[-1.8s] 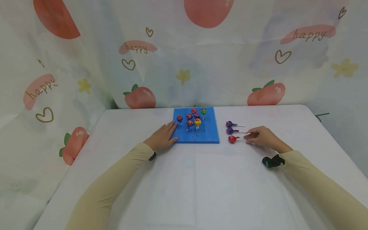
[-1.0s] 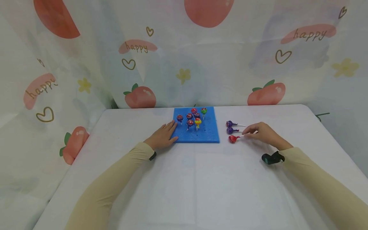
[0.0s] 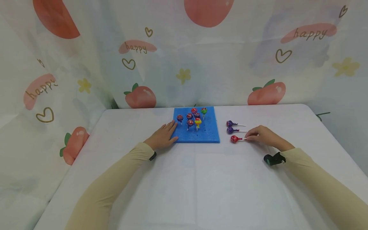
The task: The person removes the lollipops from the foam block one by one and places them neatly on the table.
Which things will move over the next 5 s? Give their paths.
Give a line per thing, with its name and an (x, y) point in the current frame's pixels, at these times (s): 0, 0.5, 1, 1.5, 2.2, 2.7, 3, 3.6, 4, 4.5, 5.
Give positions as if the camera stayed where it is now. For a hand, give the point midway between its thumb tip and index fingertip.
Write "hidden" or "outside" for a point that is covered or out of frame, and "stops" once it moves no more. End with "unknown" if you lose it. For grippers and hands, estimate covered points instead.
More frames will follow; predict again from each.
right hand: (252, 139) (252, 139) (251, 139) (253, 136) (238, 118) (218, 119) (211, 125) (201, 129) (197, 129) (194, 128) (193, 127)

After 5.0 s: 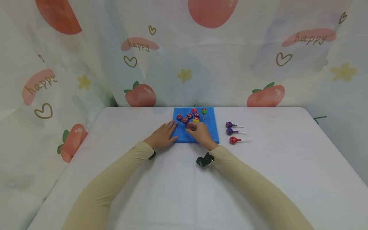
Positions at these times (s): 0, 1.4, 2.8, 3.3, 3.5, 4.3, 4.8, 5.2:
purple lollipop: (185, 121) (185, 123) (189, 134) (205, 135) (213, 135) (236, 145) (236, 148) (236, 149)
right hand: (192, 127) (193, 125) (201, 131) (217, 131) (226, 132) (249, 141) (248, 146) (250, 149)

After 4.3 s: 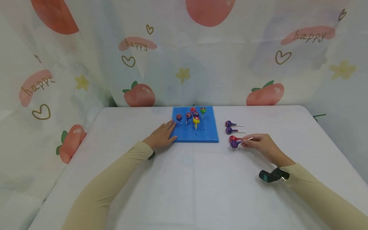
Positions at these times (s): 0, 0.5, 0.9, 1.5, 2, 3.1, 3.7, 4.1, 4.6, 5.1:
right hand: (248, 140) (247, 145) (249, 148) (254, 148) (256, 147) (254, 129) (238, 116) (221, 116) (212, 119) (205, 124)

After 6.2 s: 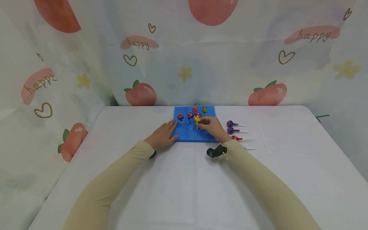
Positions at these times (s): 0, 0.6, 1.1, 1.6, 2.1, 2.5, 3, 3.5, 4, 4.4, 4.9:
yellow lollipop: (197, 119) (199, 113) (206, 113) (220, 118) (231, 120) (238, 122) (245, 139) (244, 154) (241, 158) stops
right hand: (204, 123) (205, 119) (212, 119) (225, 124) (237, 127) (245, 129) (254, 145) (255, 158) (252, 160) (252, 159) (258, 159)

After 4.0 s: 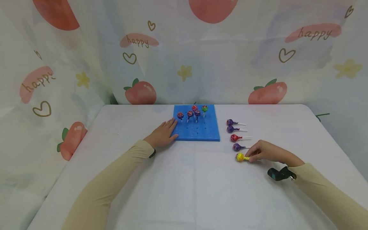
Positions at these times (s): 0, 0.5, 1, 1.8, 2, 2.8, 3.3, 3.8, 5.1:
right hand: (252, 159) (252, 158) (258, 158) (260, 159) (260, 159) (261, 147) (246, 125) (225, 110) (210, 113)

